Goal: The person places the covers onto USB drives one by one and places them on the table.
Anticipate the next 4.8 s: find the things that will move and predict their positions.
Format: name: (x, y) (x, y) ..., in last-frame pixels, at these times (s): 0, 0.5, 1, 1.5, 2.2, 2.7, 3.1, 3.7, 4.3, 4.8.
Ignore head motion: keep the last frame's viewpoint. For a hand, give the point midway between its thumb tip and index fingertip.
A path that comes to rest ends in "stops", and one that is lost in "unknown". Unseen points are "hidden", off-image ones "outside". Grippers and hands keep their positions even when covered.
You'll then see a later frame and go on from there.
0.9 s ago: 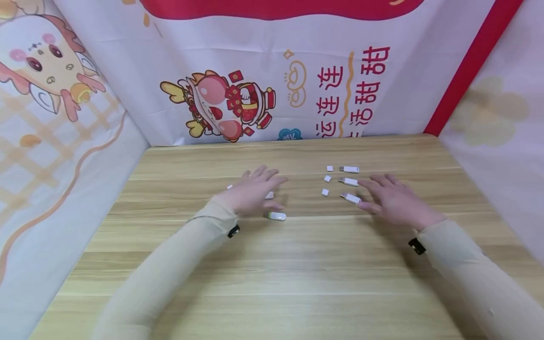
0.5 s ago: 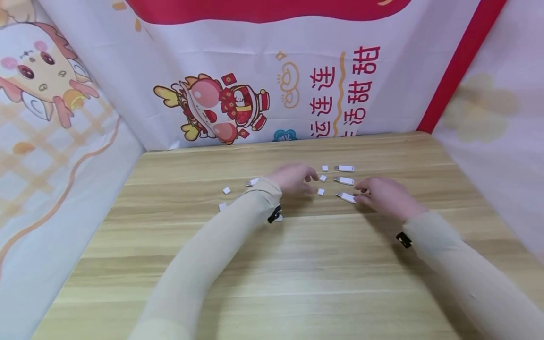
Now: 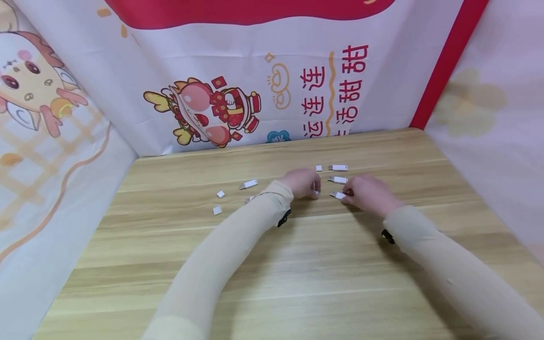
white USB drive: (339, 195) (341, 200) (337, 222) (316, 247) (290, 261) (287, 262) (286, 263) (287, 261) (291, 258) (298, 253)
white USB cap: (316, 193) (303, 206) (286, 225) (259, 251) (260, 264) (265, 264) (267, 263) (273, 262) (280, 260) (288, 254)
left hand: (313, 195) (312, 200) (286, 227) (259, 253) (261, 266) (265, 264) (268, 264) (274, 263) (281, 260) (286, 255)
right hand: (338, 198) (341, 204) (336, 227) (316, 250) (289, 263) (285, 267) (285, 266) (286, 265) (288, 262) (296, 256)

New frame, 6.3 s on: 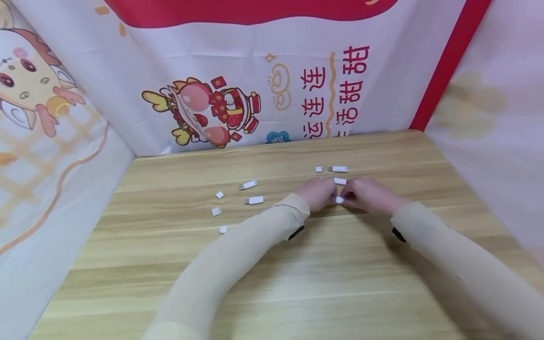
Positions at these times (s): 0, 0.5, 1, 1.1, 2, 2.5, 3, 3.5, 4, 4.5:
white USB drive: (340, 180) (340, 180) (340, 180) (338, 182) (335, 179) (325, 192) (319, 224) (304, 246) (293, 253) (284, 258)
white USB cap: hidden hidden hidden hidden (308, 178) (282, 203) (264, 235) (255, 253) (255, 259) (255, 260)
left hand: (330, 201) (333, 199) (319, 177) (318, 178) (305, 182) (283, 207) (266, 237) (258, 254) (257, 260) (258, 262)
right hand: (337, 202) (340, 200) (338, 184) (337, 181) (331, 183) (321, 196) (313, 228) (300, 248) (287, 256) (280, 261)

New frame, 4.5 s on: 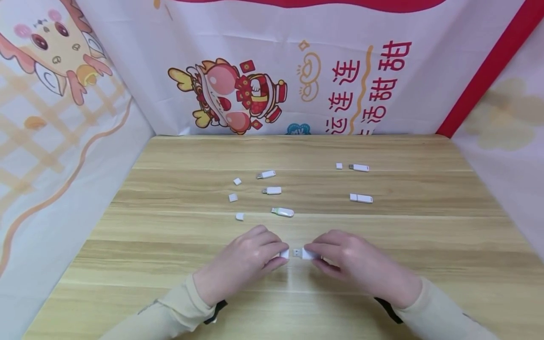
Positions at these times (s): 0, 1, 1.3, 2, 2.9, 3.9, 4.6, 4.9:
white USB drive: (309, 253) (300, 253) (300, 253) (301, 249) (310, 241) (346, 189) (360, 184) (361, 187)
white USB cap: (285, 253) (286, 253) (287, 253) (291, 248) (302, 241) (340, 189) (347, 188) (349, 188)
left hand: (283, 255) (283, 255) (285, 254) (289, 249) (301, 241) (339, 192) (351, 185) (351, 187)
right hand: (305, 256) (296, 256) (294, 257) (296, 252) (306, 242) (342, 193) (356, 184) (356, 187)

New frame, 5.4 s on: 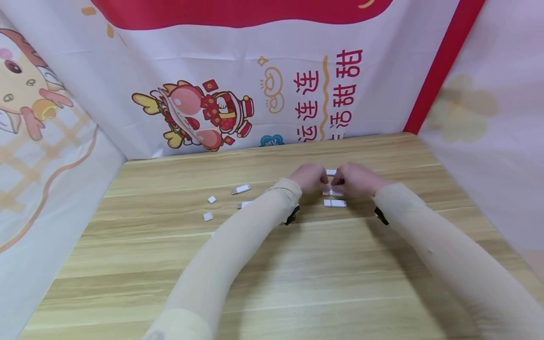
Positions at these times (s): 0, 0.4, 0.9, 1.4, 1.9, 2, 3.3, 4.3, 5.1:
white USB drive: (332, 172) (332, 172) (330, 173) (331, 175) (334, 176) (332, 179) (296, 264) (269, 269) (264, 267)
white USB cap: hidden hidden (313, 173) (311, 173) (291, 181) (287, 185) (249, 288) (244, 274) (246, 270)
left hand: (323, 188) (313, 171) (310, 176) (308, 177) (291, 185) (288, 189) (253, 285) (249, 272) (251, 270)
right hand: (329, 189) (331, 173) (326, 174) (329, 178) (331, 183) (330, 185) (294, 266) (268, 272) (263, 270)

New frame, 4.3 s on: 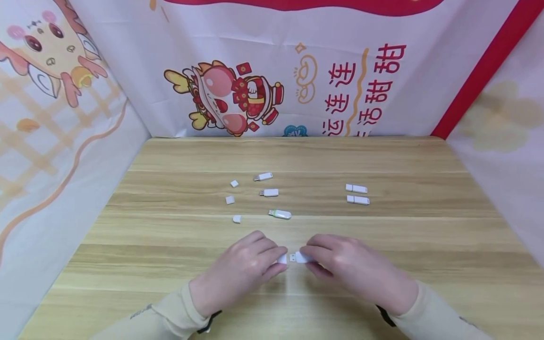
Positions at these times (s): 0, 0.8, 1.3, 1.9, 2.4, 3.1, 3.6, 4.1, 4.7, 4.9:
white USB drive: (302, 257) (298, 254) (298, 255) (302, 251) (316, 212) (350, 173) (356, 174) stops
white USB cap: (282, 259) (286, 255) (286, 255) (293, 252) (309, 212) (343, 173) (349, 173) (351, 176) hidden hidden
left hand: (282, 258) (285, 256) (285, 256) (292, 255) (311, 215) (340, 178) stops
right hand: (301, 260) (297, 257) (297, 256) (302, 253) (315, 216) (346, 176) (353, 176) stops

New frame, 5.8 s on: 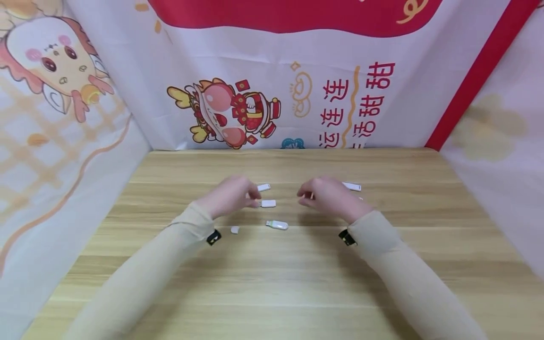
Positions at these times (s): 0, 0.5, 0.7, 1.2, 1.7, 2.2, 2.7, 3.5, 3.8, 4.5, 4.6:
white USB drive with green trim: (278, 225) (278, 225) (276, 224) (275, 228) (283, 230) (297, 232) (306, 252) (302, 259) (300, 259) (303, 261) (307, 260)
rounded white USB cap: (235, 230) (235, 230) (234, 228) (233, 231) (240, 230) (254, 231) (278, 249) (287, 258) (289, 259) (297, 260) (301, 259)
left hand: (257, 204) (234, 226) (234, 229) (231, 233) (238, 235) (254, 234) (280, 250) (287, 259) (289, 260) (297, 261) (300, 260)
right hand: (295, 200) (273, 223) (273, 227) (272, 228) (281, 232) (294, 237) (304, 254) (300, 262) (297, 263) (301, 263) (303, 262)

